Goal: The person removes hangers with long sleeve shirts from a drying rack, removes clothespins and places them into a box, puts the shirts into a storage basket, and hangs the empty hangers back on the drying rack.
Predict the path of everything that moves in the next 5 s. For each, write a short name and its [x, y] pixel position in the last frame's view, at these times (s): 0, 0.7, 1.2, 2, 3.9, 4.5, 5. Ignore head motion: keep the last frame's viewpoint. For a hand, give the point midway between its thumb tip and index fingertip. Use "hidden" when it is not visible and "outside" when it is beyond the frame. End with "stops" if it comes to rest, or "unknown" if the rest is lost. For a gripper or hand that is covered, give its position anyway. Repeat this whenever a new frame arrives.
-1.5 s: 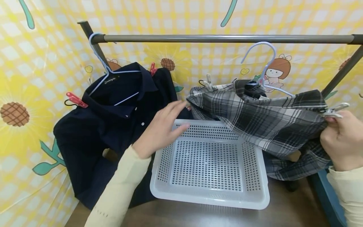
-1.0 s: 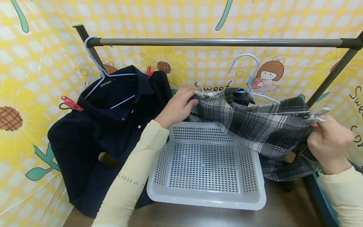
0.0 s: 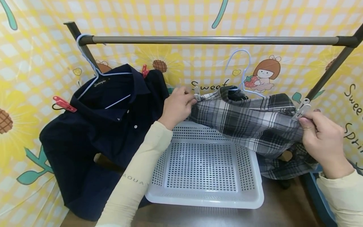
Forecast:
gray plaid shirt: [252, 125] [256, 126] [258, 126] [258, 126] [257, 120] stops
light blue wire hanger: [243, 89] [246, 90] [253, 93] [247, 91] [243, 82] stops
gray clothespin: [302, 110] [307, 111] [314, 113] [306, 113] hidden [350, 220] [350, 220]
right hand: [294, 117] [300, 119] [305, 120] [300, 102] unknown

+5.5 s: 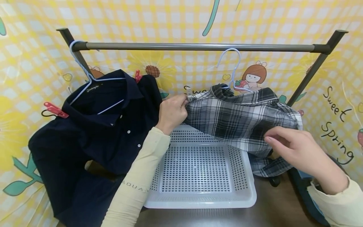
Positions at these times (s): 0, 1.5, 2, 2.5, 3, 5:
gray plaid shirt: [245, 121] [256, 122] [256, 125] [256, 124] [255, 124] [248, 123]
light blue wire hanger: [233, 86] [234, 87] [239, 91] [241, 90] [239, 88] [234, 87]
gray clothespin: [189, 95] [189, 93] [192, 94] [195, 93] [208, 93] hidden
right hand: [257, 139] [185, 97] [184, 92] [187, 91] [202, 94] unknown

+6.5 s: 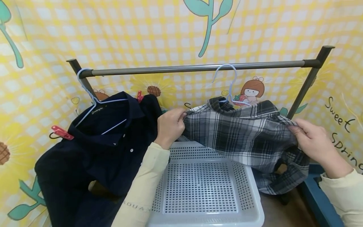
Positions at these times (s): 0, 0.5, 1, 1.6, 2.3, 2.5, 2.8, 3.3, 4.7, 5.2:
gray plaid shirt: [246, 136] [241, 134] [240, 137] [242, 135] [245, 138] [242, 136] [243, 136] [241, 135] [238, 140] [236, 139]
light blue wire hanger: [230, 101] [222, 101] [219, 104] [210, 105] [223, 105] [219, 103] [220, 101] [218, 93] hidden [306, 98]
left hand: [179, 114] [189, 107] [201, 106] [207, 107] [215, 107] [211, 107] [210, 105] [206, 101] [206, 102] [202, 102]
right hand: [282, 129] [275, 127] [273, 129] [280, 124] [269, 118] [264, 129] [274, 125] [276, 121] unknown

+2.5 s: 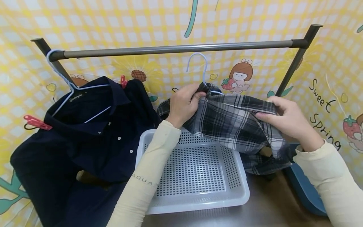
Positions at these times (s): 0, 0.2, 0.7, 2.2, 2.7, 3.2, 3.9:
gray plaid shirt: [230, 122] [230, 121] [228, 121] [226, 125] [224, 125] [223, 125] [225, 120]
light blue wire hanger: [207, 89] [208, 86] [206, 78] hidden [292, 82] [290, 82] [287, 82]
left hand: [199, 93] [198, 91] [194, 87] [193, 88] [189, 87] [189, 84] [183, 82]
right hand: [250, 114] [261, 110] [262, 106] unknown

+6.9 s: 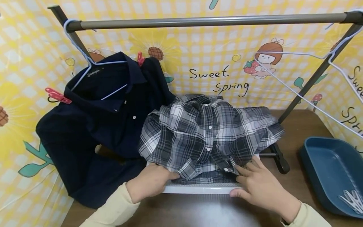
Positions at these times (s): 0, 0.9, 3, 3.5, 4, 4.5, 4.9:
gray plaid shirt: hidden [208, 137] [206, 135] [202, 135] [192, 128] [191, 137] [191, 137]

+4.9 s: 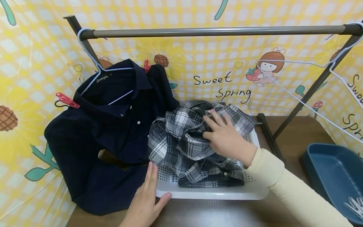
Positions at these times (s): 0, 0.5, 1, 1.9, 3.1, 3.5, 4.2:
left hand: [158, 177] [157, 177] [158, 177] [158, 177] [158, 177] [158, 175] [146, 156]
right hand: [201, 140] [178, 144] [199, 140] [192, 145] [216, 149] [240, 167] [243, 171]

